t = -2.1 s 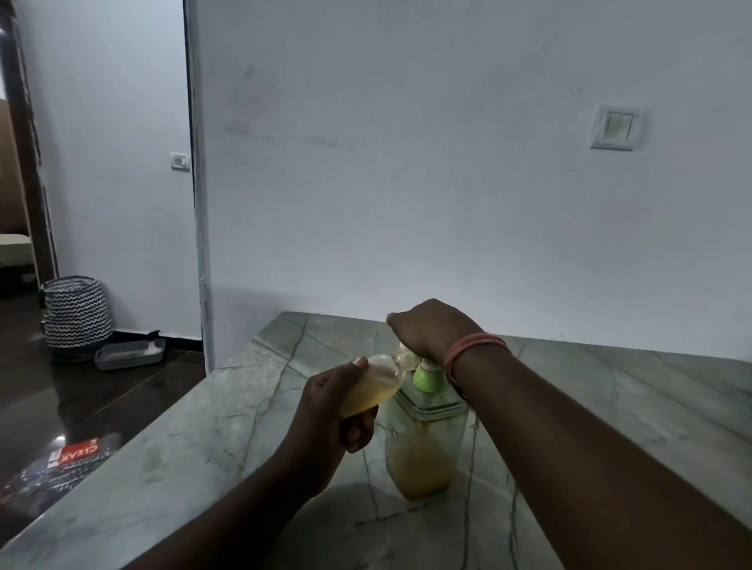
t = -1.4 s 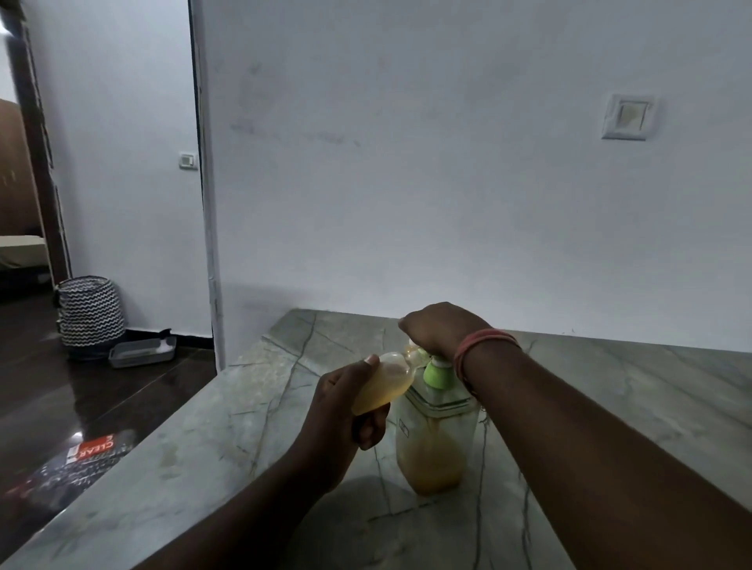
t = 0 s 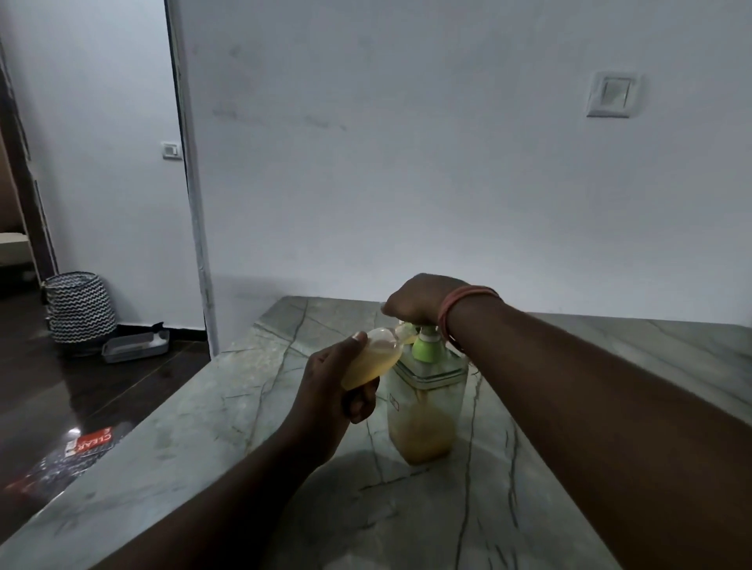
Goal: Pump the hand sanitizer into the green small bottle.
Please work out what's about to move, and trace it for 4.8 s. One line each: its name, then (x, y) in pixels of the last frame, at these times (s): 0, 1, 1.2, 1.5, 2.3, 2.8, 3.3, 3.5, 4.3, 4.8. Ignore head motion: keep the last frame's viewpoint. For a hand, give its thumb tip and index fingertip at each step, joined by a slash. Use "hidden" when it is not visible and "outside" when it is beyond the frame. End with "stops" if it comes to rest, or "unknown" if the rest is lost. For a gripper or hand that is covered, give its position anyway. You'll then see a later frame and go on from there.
right hand: (389, 300)/(403, 316) (392, 298)/(404, 311) (396, 295)/(402, 312) (391, 300)/(402, 317) (395, 297)/(405, 316) (396, 295)/(405, 313) (391, 300)/(402, 313) (393, 300)/(403, 313) (383, 280)/(403, 301) (382, 285)/(399, 303)

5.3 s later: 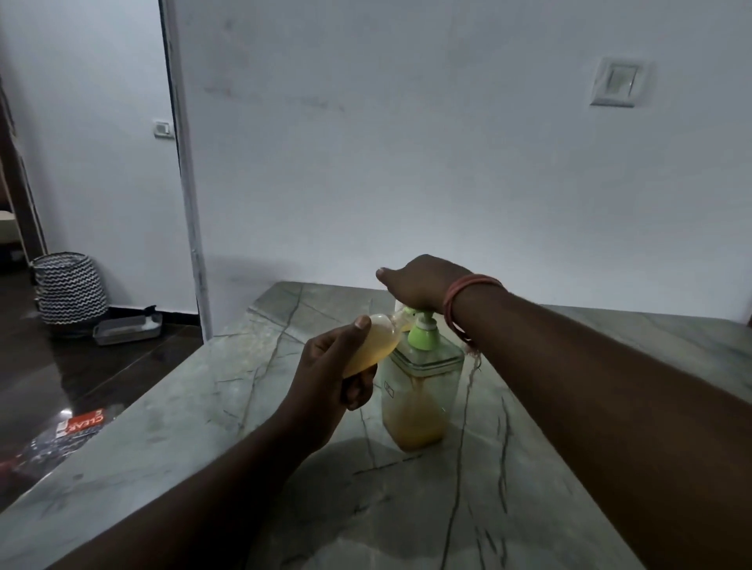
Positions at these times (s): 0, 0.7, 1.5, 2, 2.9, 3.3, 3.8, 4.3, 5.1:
right hand: (384, 267)/(401, 286) (405, 291)/(394, 308) (401, 286)/(407, 305) (399, 287)/(405, 304) (401, 286)/(401, 307) (394, 286)/(399, 306) stops

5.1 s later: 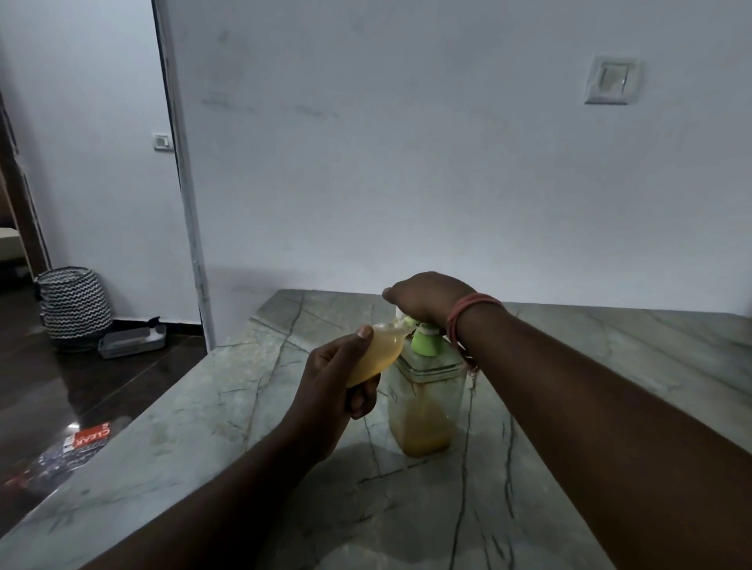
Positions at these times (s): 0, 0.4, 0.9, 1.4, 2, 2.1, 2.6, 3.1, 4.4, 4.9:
right hand: (394, 291)/(403, 315) (394, 293)/(399, 317) (382, 281)/(392, 296) (384, 290)/(394, 312) (391, 300)/(397, 320) (386, 299)/(398, 315) (379, 299)/(395, 317) (378, 289)/(398, 306) (371, 283)/(391, 297) (371, 282)/(391, 301)

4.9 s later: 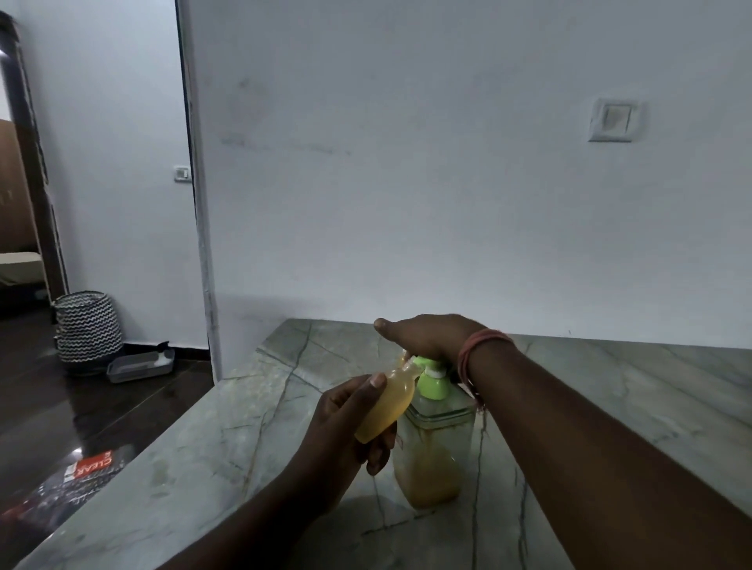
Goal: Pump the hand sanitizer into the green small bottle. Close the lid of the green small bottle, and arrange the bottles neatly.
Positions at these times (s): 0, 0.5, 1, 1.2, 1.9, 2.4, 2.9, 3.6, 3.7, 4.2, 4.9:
small clear oval bottle: (389, 403) (386, 399) (380, 396) (366, 381) (349, 373) (329, 365) (348, 384) (362, 398) (362, 399) (357, 383) (369, 396)
sanitizer bottle with green pump: (431, 447) (430, 442) (430, 443) (430, 443) (443, 410) (452, 413) stops
small green cap: hidden hidden hidden hidden (361, 430) (369, 402) (376, 375) (377, 358) (381, 357) (363, 353) (383, 357)
left hand: (381, 379)/(404, 388) (380, 378)/(402, 390) (370, 378)/(395, 381) (354, 370)/(378, 366) (344, 357)/(355, 358) (321, 361)/(335, 354) (337, 376)/(353, 371) (361, 379)/(375, 374) (361, 378)/(375, 371) (347, 371)/(369, 369) (365, 375)/(383, 366)
right hand: (377, 316)/(398, 333) (381, 313)/(401, 334) (458, 281)/(429, 321) (445, 359)/(447, 358) (417, 371)/(453, 350) (347, 393)/(352, 371) (365, 372)/(381, 354) (374, 363)/(371, 336) (362, 357)/(373, 344) (353, 360)/(376, 338) (359, 354)/(389, 357)

